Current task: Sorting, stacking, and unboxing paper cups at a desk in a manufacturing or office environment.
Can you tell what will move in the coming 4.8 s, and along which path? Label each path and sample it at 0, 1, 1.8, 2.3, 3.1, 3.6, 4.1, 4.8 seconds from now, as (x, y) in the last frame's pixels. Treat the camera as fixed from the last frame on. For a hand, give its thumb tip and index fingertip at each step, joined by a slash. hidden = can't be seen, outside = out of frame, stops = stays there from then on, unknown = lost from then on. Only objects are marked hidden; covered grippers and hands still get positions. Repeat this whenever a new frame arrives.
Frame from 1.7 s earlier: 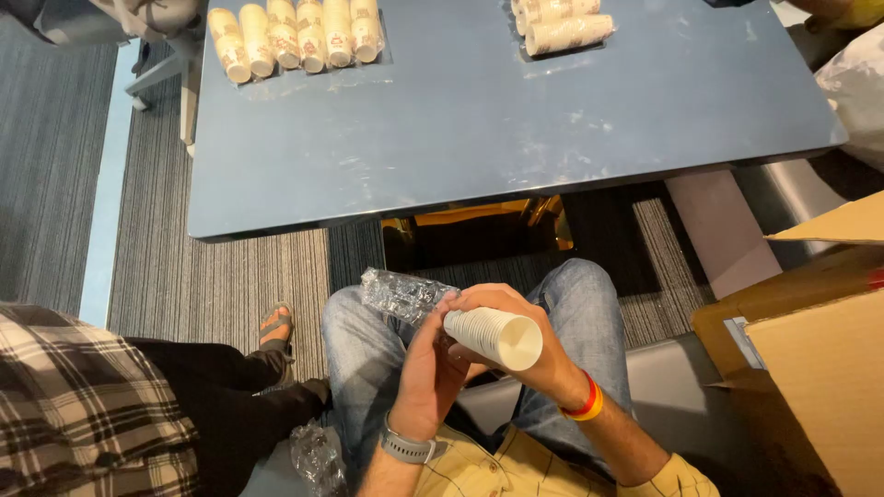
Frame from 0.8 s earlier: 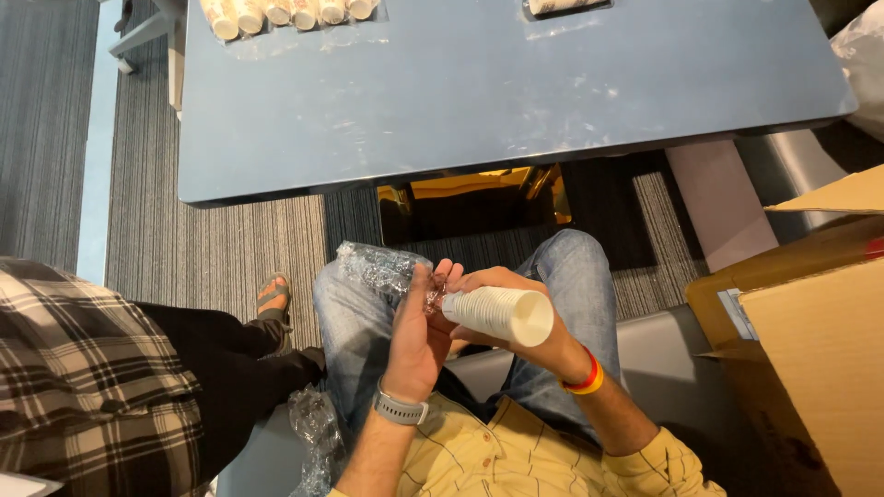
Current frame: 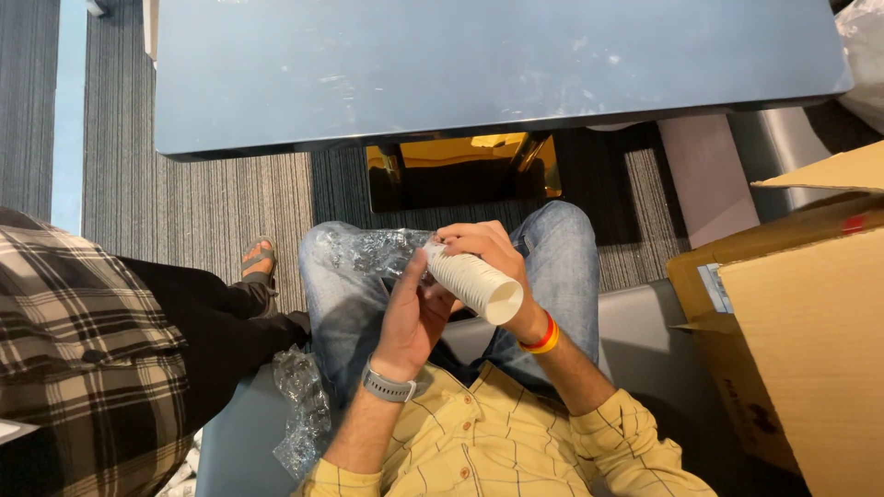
long stack of white paper cups: (474, 283) (466, 281) (452, 269) (460, 270) (452, 246) (451, 254) (450, 284) (460, 288)
clear plastic sleeve: (378, 253) (373, 232) (446, 232) (449, 235) (444, 217) (451, 238) (447, 289) (457, 290)
left hand: (416, 253)/(442, 248) (434, 274)/(468, 260) (419, 264)/(426, 245) (454, 284)/(444, 246) (451, 282)/(440, 251) (443, 280)/(434, 260) (428, 286)/(414, 268) (464, 316)/(463, 273)
right hand: (433, 298)/(449, 248) (445, 311)/(452, 276) (449, 283)/(445, 232) (454, 297)/(451, 231) (475, 275)/(471, 256) (474, 274)/(468, 257) (470, 280)/(465, 261) (480, 283)/(476, 268)

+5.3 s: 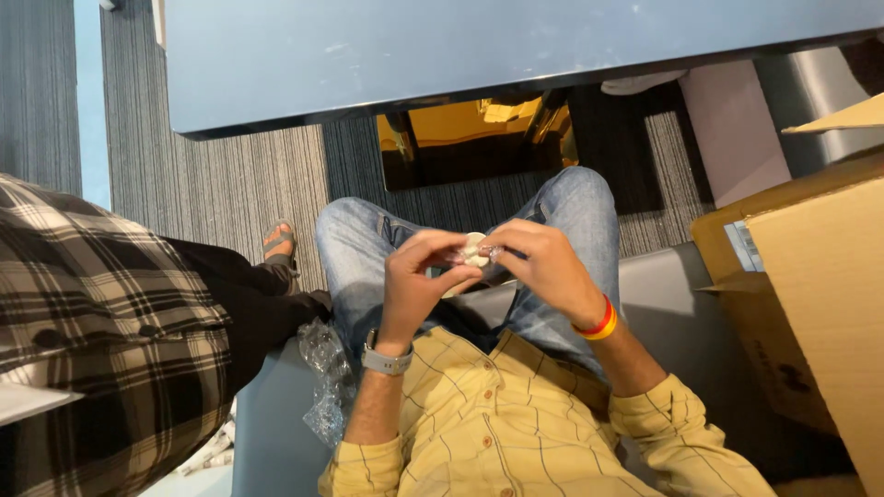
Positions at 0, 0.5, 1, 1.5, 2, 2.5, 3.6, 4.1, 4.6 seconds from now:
long stack of white paper cups: (472, 254) (465, 278) (468, 267) (474, 261) (478, 241) (470, 206) (442, 220) (469, 251) (468, 262)
clear plastic sleeve: (472, 254) (465, 275) (468, 264) (475, 258) (478, 243) (470, 209) (440, 212) (469, 251) (467, 265)
left hand: (476, 269)/(466, 238) (454, 259)/(452, 252) (456, 258)/(457, 248) (467, 262)/(464, 244) (469, 263)/(469, 251) (451, 228)/(462, 230) (441, 271)/(434, 233) (474, 274)/(461, 249) (479, 283)/(462, 240)
right hand: (491, 254)/(486, 245) (483, 254)/(483, 246) (493, 254)/(487, 244) (493, 253)/(489, 244) (494, 247)/(488, 237) (487, 228)/(483, 228) (464, 276)/(468, 257) (479, 265)/(475, 240) (481, 252)/(489, 226)

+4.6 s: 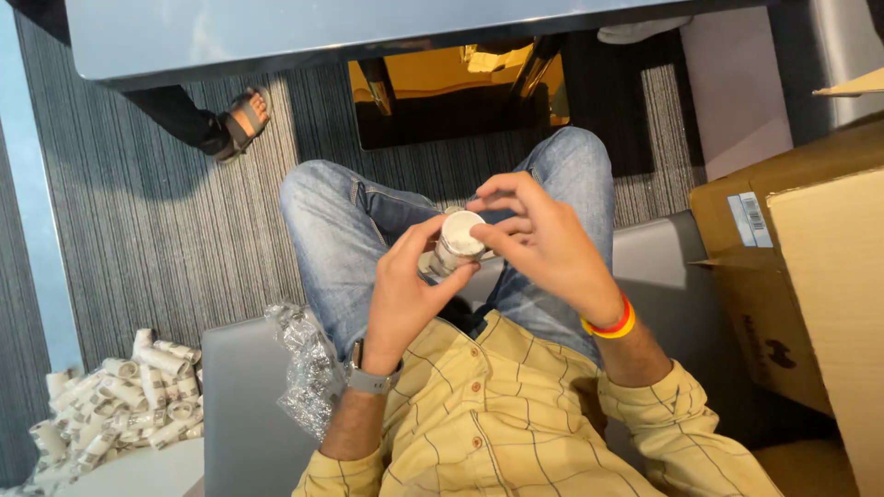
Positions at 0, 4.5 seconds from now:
left hand: (471, 265)/(452, 216) (551, 339)/(558, 312)

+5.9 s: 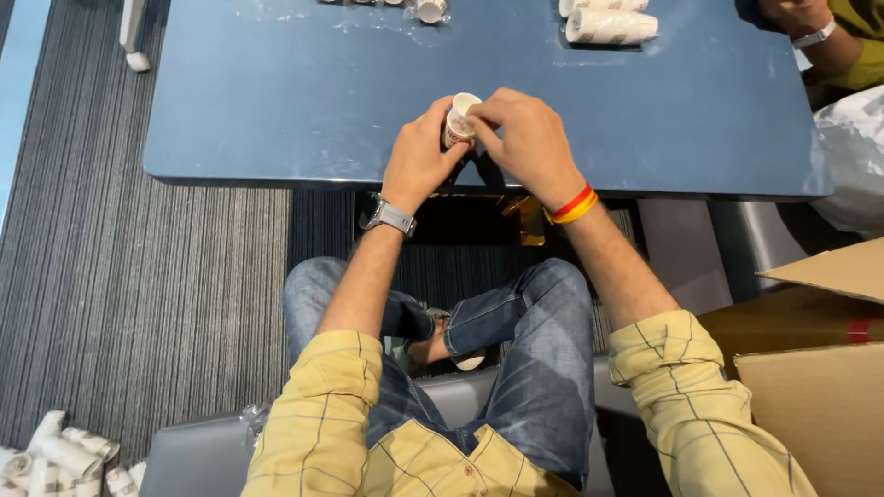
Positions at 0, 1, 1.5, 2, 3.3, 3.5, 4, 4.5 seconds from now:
white paper cup with red print: (457, 134) (462, 139) (422, 120) (448, 130) (449, 134) (449, 135) stops
white paper cup with red print: (464, 113) (468, 131) (421, 114) (450, 123) (450, 128) stops
white paper cup with red print: hidden hidden hidden hidden (462, 113) (461, 117) (490, 105) (675, 88)
left hand: (472, 141)/(458, 97) (485, 150)/(470, 123) (434, 134)/(424, 116) (464, 144)/(448, 121) (467, 150)/(453, 102) (464, 145)/(455, 108) (469, 144)/(453, 98) (469, 147)/(456, 109)
right hand: (472, 119)/(472, 113) outside unknown

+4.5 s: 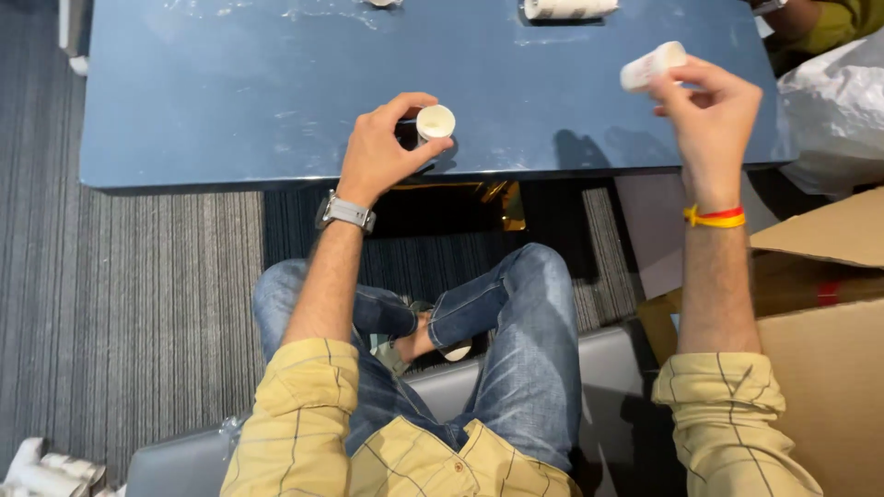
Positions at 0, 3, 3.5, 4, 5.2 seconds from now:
white paper cup with red print: (434, 134) (391, 144) (364, 138) (414, 145) (399, 138)
white paper cup with red print: (435, 123) (382, 125) (355, 121) (408, 131) (400, 130)
short stack of white paper cups: hidden hidden hidden outside (402, 116)
left hand: (450, 141)/(433, 103) (391, 138)/(385, 131) (357, 142)/(355, 150) (417, 147)/(405, 120) (420, 148)/(403, 102)

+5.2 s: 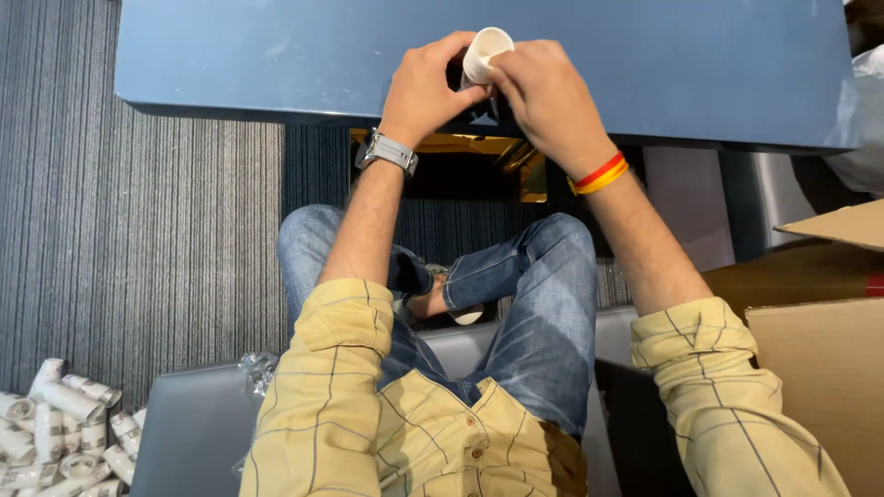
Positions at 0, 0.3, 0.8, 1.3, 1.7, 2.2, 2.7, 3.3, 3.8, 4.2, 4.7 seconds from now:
white paper cup with red print: (475, 80) (472, 97) (472, 99) (474, 100) (473, 101) (472, 101) (472, 100) (484, 75) (482, 74) (485, 80) (490, 80)
left hand: (496, 93)/(485, 41) (499, 93)/(482, 45) (485, 90)/(475, 53) (492, 90)/(477, 52) (494, 91)/(478, 52) (496, 93)/(479, 53) (499, 95)/(480, 54) (504, 95)/(485, 42) (486, 88)/(468, 62) (491, 92)/(474, 62) (501, 90)/(481, 58)
right hand: (498, 72)/(500, 66) (523, 91)/(523, 46) (519, 117)/(487, 73) (520, 117)/(492, 72) (518, 116)/(495, 66) (522, 116)/(495, 64) (525, 110)/(497, 55) (800, 144)/(828, 93) outside outside outside

